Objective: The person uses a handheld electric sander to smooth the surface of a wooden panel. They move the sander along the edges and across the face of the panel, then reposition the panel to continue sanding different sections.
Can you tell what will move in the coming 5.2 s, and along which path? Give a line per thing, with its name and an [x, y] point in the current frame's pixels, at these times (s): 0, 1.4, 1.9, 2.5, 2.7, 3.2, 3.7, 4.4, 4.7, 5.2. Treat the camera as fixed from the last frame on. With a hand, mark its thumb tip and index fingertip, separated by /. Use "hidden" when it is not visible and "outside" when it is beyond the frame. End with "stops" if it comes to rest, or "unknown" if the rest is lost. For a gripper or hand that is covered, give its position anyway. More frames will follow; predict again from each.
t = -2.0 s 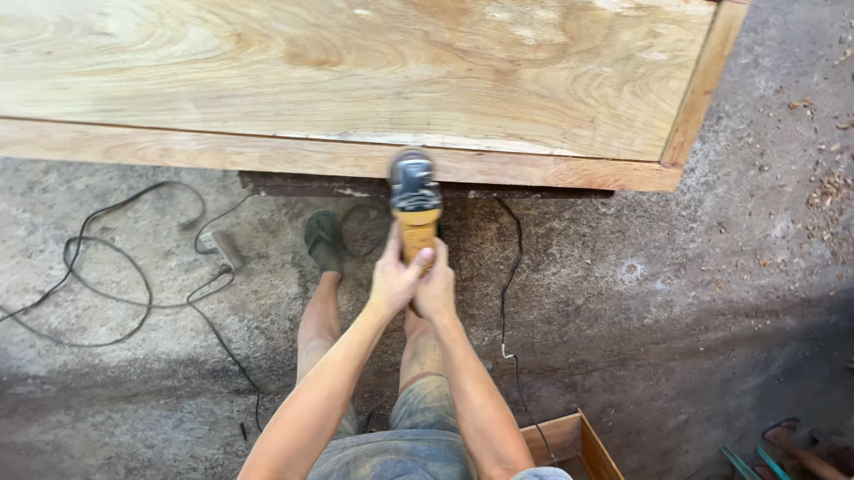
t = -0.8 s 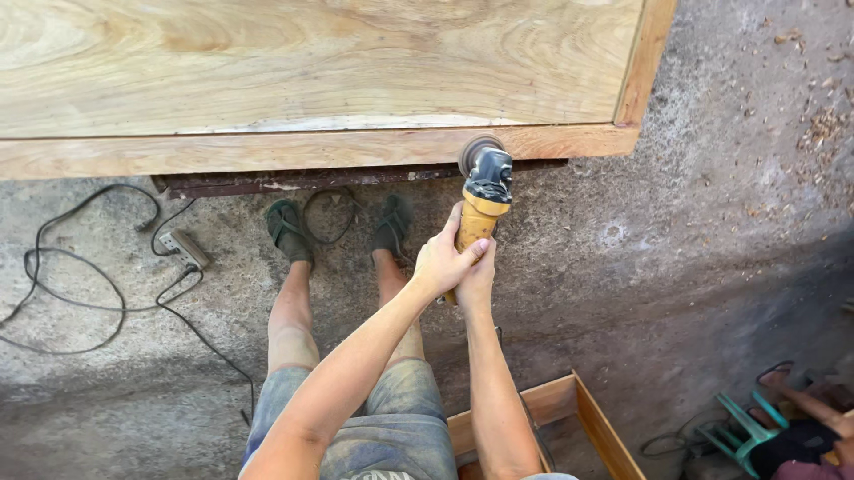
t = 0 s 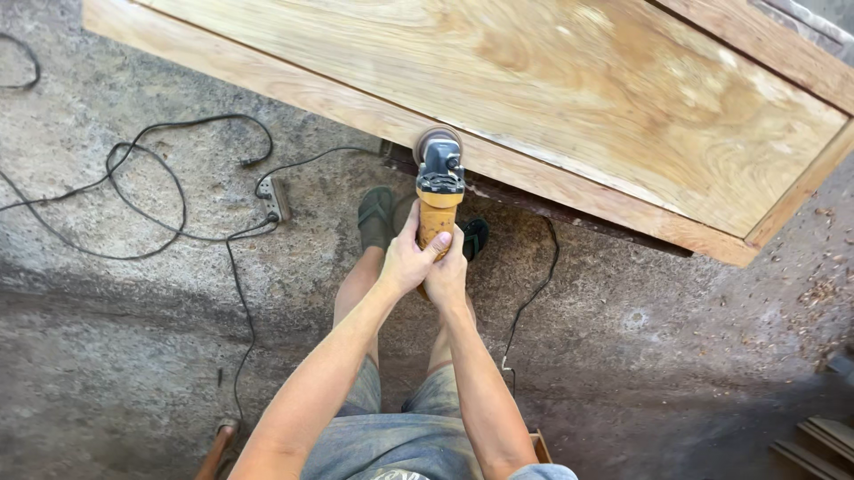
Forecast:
yellow and black electric sander: [439, 203] [533, 244] [593, 260] [592, 263] [616, 263] [601, 269] [615, 270] [623, 266] [639, 276] [654, 277]
left hand: [449, 235]/[417, 196] [548, 277]/[515, 235] [603, 292]/[572, 247] [607, 294]/[573, 251] [630, 297]/[596, 254] [623, 297]/[587, 260] [640, 302]/[597, 263] [646, 299]/[603, 260] [653, 306]/[609, 267] [668, 307]/[627, 267]
right hand: [419, 241]/[444, 219] [515, 276]/[538, 258] [567, 286]/[584, 273] [568, 289]/[589, 271] [592, 293]/[608, 277] [590, 302]/[608, 278] [596, 305]/[614, 283] [604, 301]/[622, 282] [619, 304]/[635, 287] [634, 305]/[647, 290]

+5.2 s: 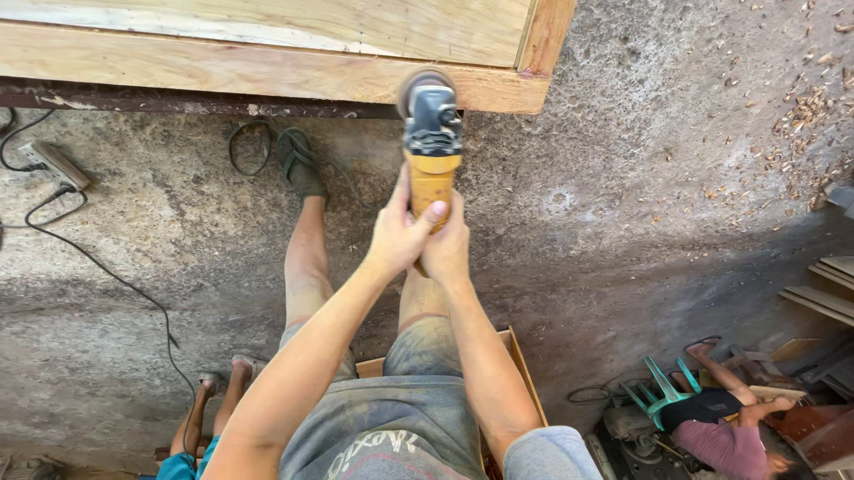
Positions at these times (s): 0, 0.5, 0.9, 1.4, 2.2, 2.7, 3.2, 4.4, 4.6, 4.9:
yellow and black electric sander: [432, 167] [439, 166] [460, 177] [499, 166] [382, 175] [307, 171] [423, 171] [417, 165] [475, 168] [455, 169]
left hand: [442, 205]/[405, 160] [458, 206]/[418, 162] [479, 214]/[440, 171] [509, 206]/[468, 159] [394, 212]/[357, 172] [323, 211]/[296, 169] [425, 211]/[393, 164] [443, 201]/[409, 156] [483, 206]/[447, 160] [478, 205]/[439, 160]
right hand: [406, 211]/[438, 186] [422, 213]/[452, 186] [443, 218]/[471, 194] [471, 208]/[492, 190] [367, 224]/[394, 189] [303, 227]/[338, 187] [392, 216]/[423, 187] [410, 212]/[438, 181] [447, 210]/[476, 186] [436, 213]/[467, 187]

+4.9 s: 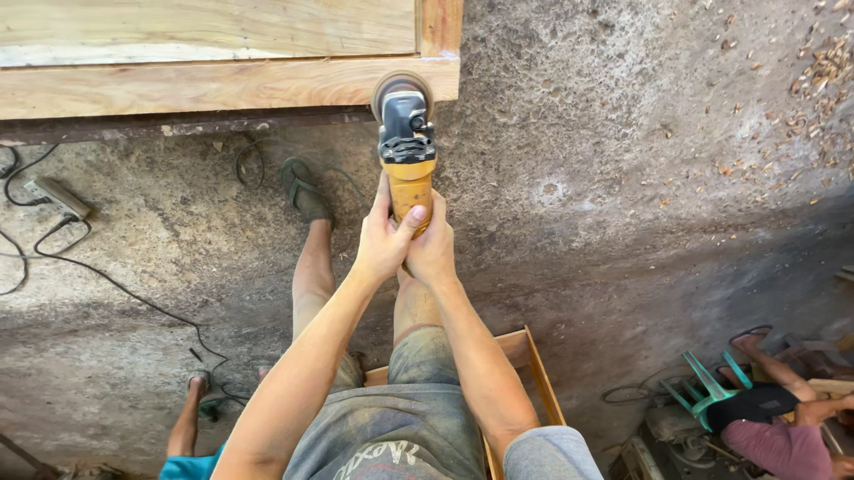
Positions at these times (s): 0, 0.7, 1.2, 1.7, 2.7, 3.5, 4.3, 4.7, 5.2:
yellow and black electric sander: [408, 171] [440, 168] [440, 170] [383, 168] [220, 181] [415, 173] [393, 161] [387, 153] [377, 154]
left hand: [428, 207]/[392, 162] [447, 207]/[410, 161] [445, 209]/[409, 160] [399, 207]/[365, 163] [238, 218]/[227, 176] [414, 214]/[384, 165] [394, 201]/[364, 157] stops
right hand: [393, 217]/[427, 188] [412, 211]/[440, 187] [409, 214]/[439, 191] [377, 216]/[402, 186] [247, 232]/[267, 187] [387, 218]/[413, 192] [365, 211]/[395, 179] [372, 205]/[402, 176] [372, 209]/[402, 174]

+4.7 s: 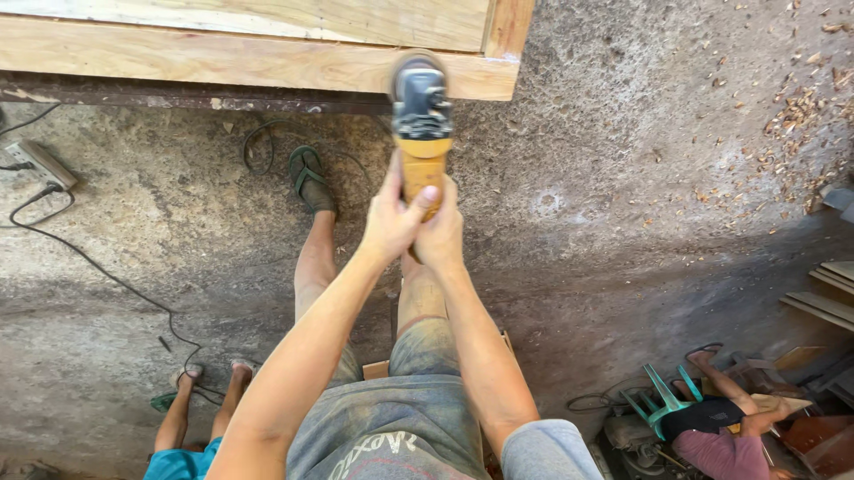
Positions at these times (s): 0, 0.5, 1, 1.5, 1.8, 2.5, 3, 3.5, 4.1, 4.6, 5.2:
yellow and black electric sander: [422, 149] [413, 150] [435, 162] [503, 123] [496, 159] [515, 109] [496, 140] [392, 160] [226, 155] [413, 156] [411, 153]
left hand: [435, 189]/[400, 144] [434, 191]/[399, 147] [461, 199]/[422, 156] [514, 170]/[472, 123] [512, 194]/[470, 147] [522, 163]/[482, 116] [503, 183]/[463, 137] [402, 200]/[366, 156] [245, 195]/[227, 151] [414, 198]/[383, 149] [426, 192]/[391, 145]
right hand: [402, 199]/[432, 173] [402, 203]/[432, 171] [424, 210]/[453, 179] [478, 178]/[504, 152] [472, 200]/[498, 173] [488, 169]/[512, 147] [471, 188]/[494, 166] [374, 210]/[400, 181] [241, 212]/[265, 169] [387, 202]/[412, 176] [397, 201]/[425, 172]

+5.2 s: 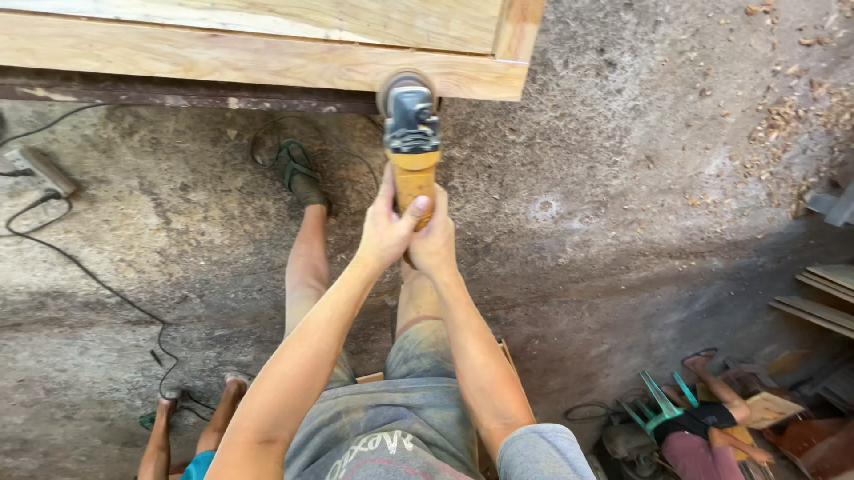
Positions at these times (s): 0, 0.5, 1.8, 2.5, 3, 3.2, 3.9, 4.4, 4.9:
yellow and black electric sander: [412, 163] [432, 163] [113, 151] [394, 153] [525, 155] [536, 173] [430, 179] [37, 193] outside
left hand: [428, 198]/[393, 155] [451, 200]/[413, 158] [131, 186]/[118, 151] [405, 193]/[370, 147] [533, 192]/[497, 142] [531, 222]/[505, 165] [396, 281]/[381, 199] [128, 287]/[83, 230] outside
right hand: [399, 209]/[425, 181] [419, 210]/[444, 185] [136, 209]/[154, 164] [374, 201]/[406, 172] [494, 195]/[512, 175] [499, 212]/[519, 189] [410, 219]/[424, 183] [79, 248]/[85, 195] outside

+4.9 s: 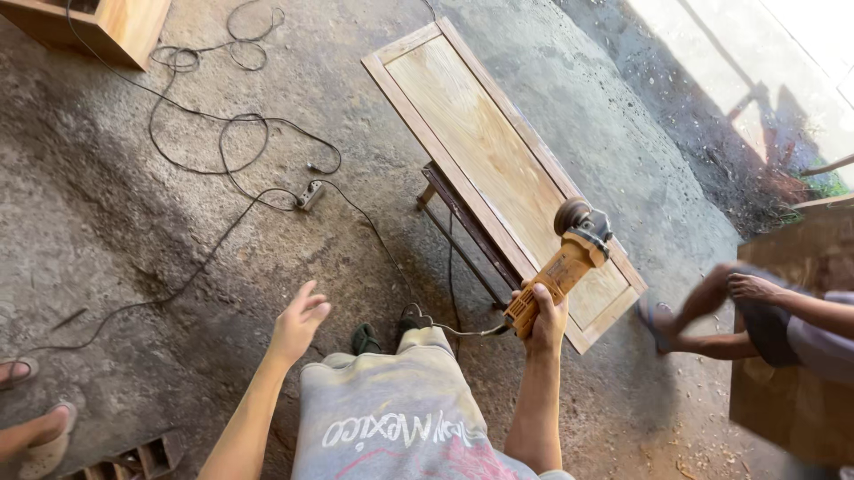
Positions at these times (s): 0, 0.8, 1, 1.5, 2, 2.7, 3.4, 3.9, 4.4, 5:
yellow and black electric sander: [563, 269] [481, 227] [489, 225] [499, 241] [484, 228] [490, 262] [553, 295] [551, 317] [533, 319] [439, 359]
framed wooden panel: [494, 173] [494, 173] [494, 173] [494, 173] [503, 204] [526, 250] stops
left hand: [328, 305]/[313, 280] [312, 266]/[298, 240] [346, 236]/[336, 209] [369, 149]/[355, 131] [377, 140]/[375, 119] [359, 172]/[358, 139] [317, 177]/[308, 145] unknown
right hand: [539, 284]/[538, 278] [461, 241]/[463, 235] [467, 238]/[467, 234] [477, 250]/[482, 250] [461, 231]/[467, 237] [470, 263]/[474, 268] [529, 288]/[524, 283] [532, 307]/[535, 306] [517, 309]/[518, 302] [415, 351]/[426, 339]

